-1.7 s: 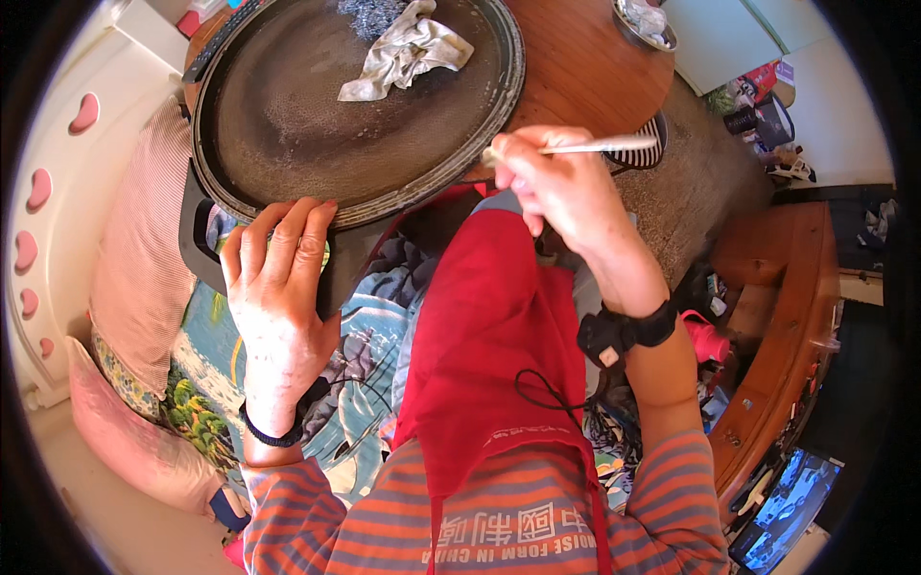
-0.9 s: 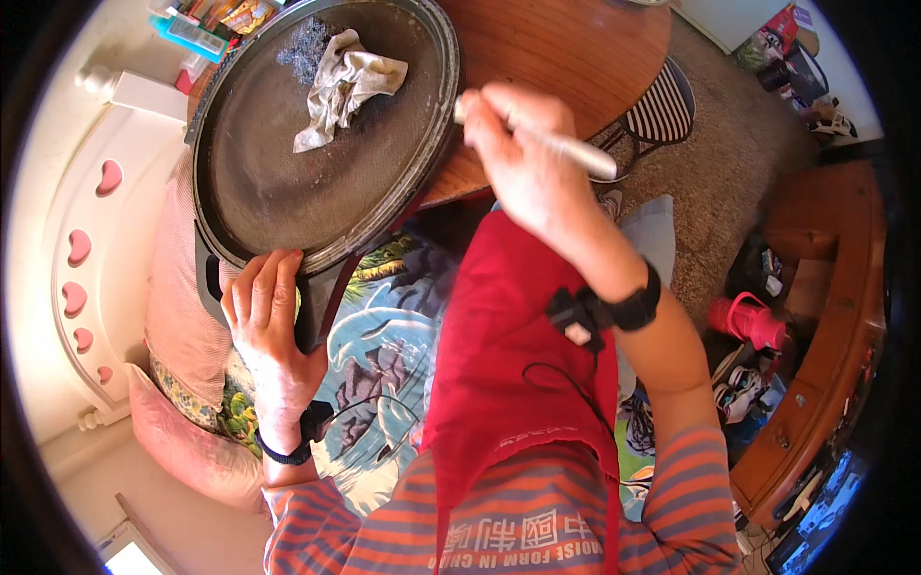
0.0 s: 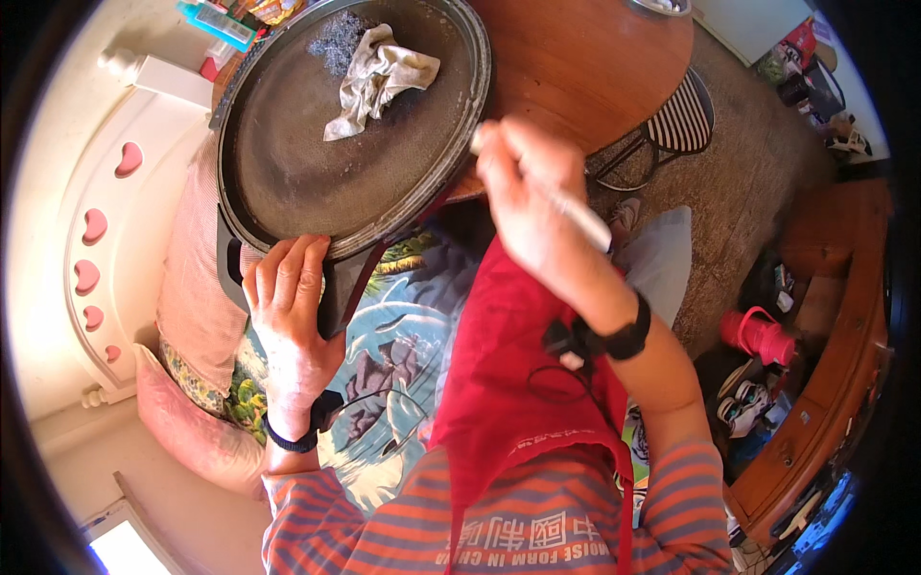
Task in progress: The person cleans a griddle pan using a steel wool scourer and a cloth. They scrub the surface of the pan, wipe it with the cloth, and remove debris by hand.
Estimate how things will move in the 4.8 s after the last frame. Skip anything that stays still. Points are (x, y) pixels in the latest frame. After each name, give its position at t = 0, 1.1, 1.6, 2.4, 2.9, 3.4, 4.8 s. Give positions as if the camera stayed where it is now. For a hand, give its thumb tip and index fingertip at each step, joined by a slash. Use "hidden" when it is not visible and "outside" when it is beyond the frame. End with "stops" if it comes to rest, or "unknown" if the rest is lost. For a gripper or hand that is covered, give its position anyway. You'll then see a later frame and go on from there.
slim metal scraper: (550, 193) (540, 208) (522, 238) (600, 251) (637, 249) (503, 219) (273, 284)
stained white cloth: (378, 79) (378, 79) (378, 79) (378, 79) (390, 75) (330, 135) (389, 86)
right hand: (480, 121)/(509, 155) (475, 147)/(496, 175) (424, 204)/(438, 224) (565, 211)/(546, 247) (601, 213)/(584, 236) (478, 197)/(492, 205) (331, 195)/(344, 187)

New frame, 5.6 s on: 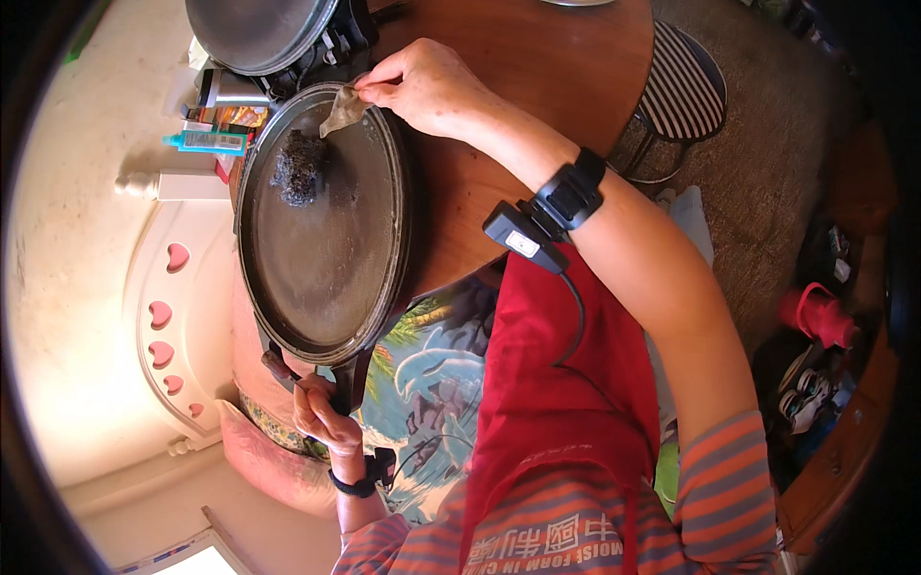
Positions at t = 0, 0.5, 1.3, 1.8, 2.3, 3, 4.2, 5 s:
black electric griddle pan: (322, 223) (322, 223) (322, 223) (322, 223) (322, 223) (322, 223) (317, 288) (387, 202)
slim metal scraper: (299, 385) (303, 376) (305, 371) (310, 364) (307, 363) (314, 355) (401, 415) (332, 361)
stained white cloth: (345, 109) (380, 206) (393, 93) (413, 209) (386, 319) (436, 221) (501, 282) (541, 46)
left hand: (306, 387)/(326, 393) (309, 384)/(326, 389) (310, 379)/(327, 380) (319, 380)/(329, 382) (315, 370)/(330, 373) (315, 373)/(329, 368) (408, 427)/(401, 423) (345, 381)/(348, 380)
right hand: (360, 93)/(359, 87) (398, 204)/(400, 183) (394, 75)/(392, 82) (421, 179)/(403, 174) (394, 329)/(388, 327) (428, 208)/(436, 205) (529, 310)/(498, 236) (527, 10)/(497, 15)

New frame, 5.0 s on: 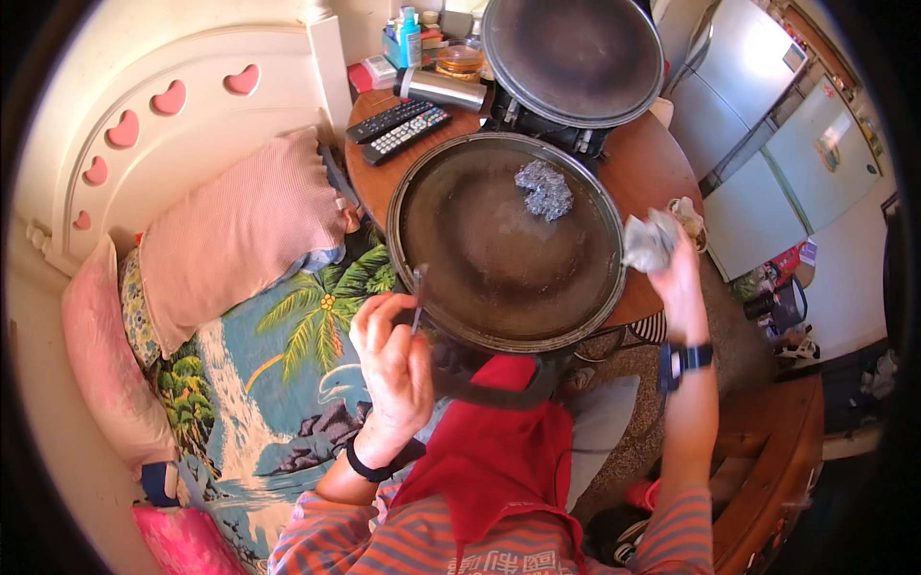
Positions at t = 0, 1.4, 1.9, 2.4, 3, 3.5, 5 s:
slim metal scraper: (416, 316) (376, 76) (405, 77) (490, 60) (504, 53) (495, 52) (393, 234)
stained white cloth: (649, 241) (641, 218) (637, 221) (634, 221) (656, 243) (541, 118) (680, 286)
steel tumbler with black lid: (443, 91) (443, 91) (442, 92) (479, 84) (489, 82) (493, 86) (484, 74)
left hand: (413, 341)/(416, 343) (379, 85)/(384, 93) (399, 83)/(408, 93) (473, 68)/(476, 75) (490, 61)/(496, 72) (487, 62)/(496, 72) (381, 247)/(394, 254)
right hand: (666, 225)/(650, 213) (635, 192)/(630, 185) (630, 195)/(627, 187) (632, 194)/(626, 186) (653, 203)/(651, 200) (519, 92)/(516, 82) (699, 258)/(686, 255)

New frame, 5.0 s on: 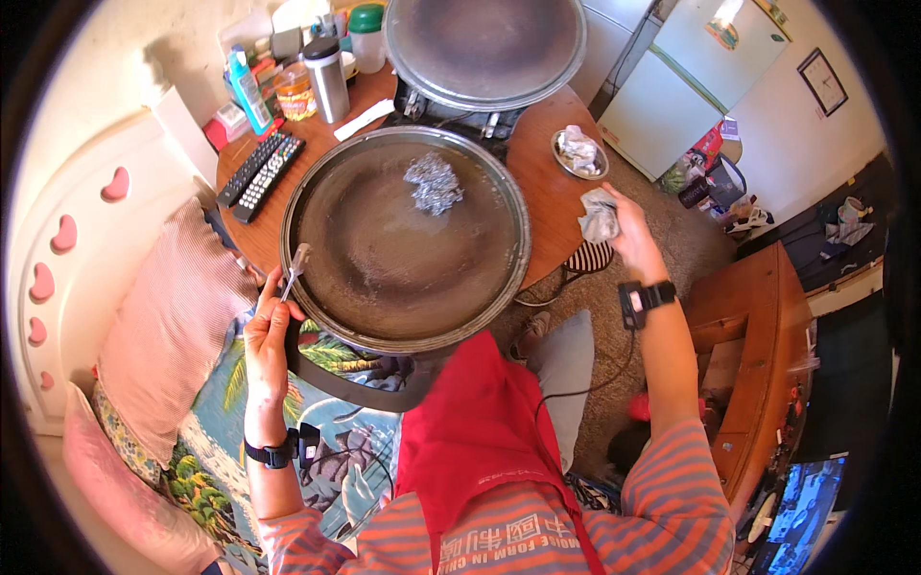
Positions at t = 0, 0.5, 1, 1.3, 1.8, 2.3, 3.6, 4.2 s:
black electric griddle pan: (406, 237) (432, 230) (485, 209) (516, 189) (536, 177) (504, 193) stops
slim metal scraper: (289, 283) (327, 290) (447, 280) (507, 276) (497, 309) (399, 312) (410, 322) (475, 336)
stained white cloth: (599, 216) (573, 148) (609, 212) (638, 242) (642, 288) (449, 337) (382, 270) (382, 270)
left hand: (283, 301)/(298, 301) (325, 304)/(325, 287) (437, 299)/(448, 295) (492, 295)/(498, 287) (486, 327)/(501, 332) (398, 332)/(420, 344) (387, 334)/(400, 345) (433, 348)/(427, 327)
right hand: (609, 182)/(596, 183) (575, 131)/(563, 131) (599, 166)/(590, 178) (636, 197)/(623, 203) (677, 256)/(651, 236) (506, 322)/(493, 299) (421, 334)/(415, 295) (458, 341)/(445, 330)

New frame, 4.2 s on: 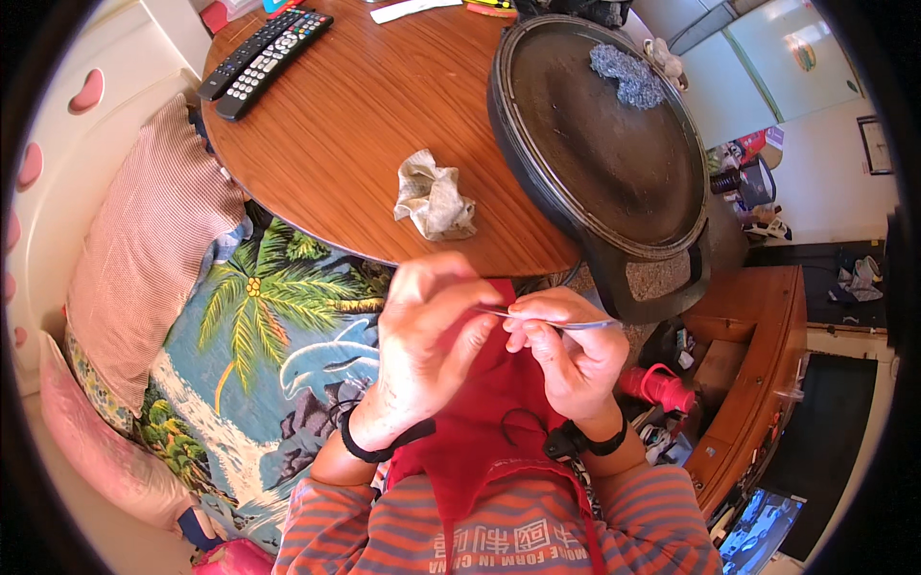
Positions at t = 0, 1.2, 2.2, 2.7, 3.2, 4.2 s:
slim metal scraper: (554, 322) (426, 69) (484, 88) (474, 74) (452, 112) (469, 103)
left hand: (483, 320)/(484, 294) (453, 83)/(466, 95) (504, 103)/(506, 130) (499, 96)/(505, 126) (434, 130)/(429, 143) (452, 102)/(452, 120)
right hand: (527, 323)/(514, 306) (626, 300)/(629, 281) (623, 290)/(621, 274) stops

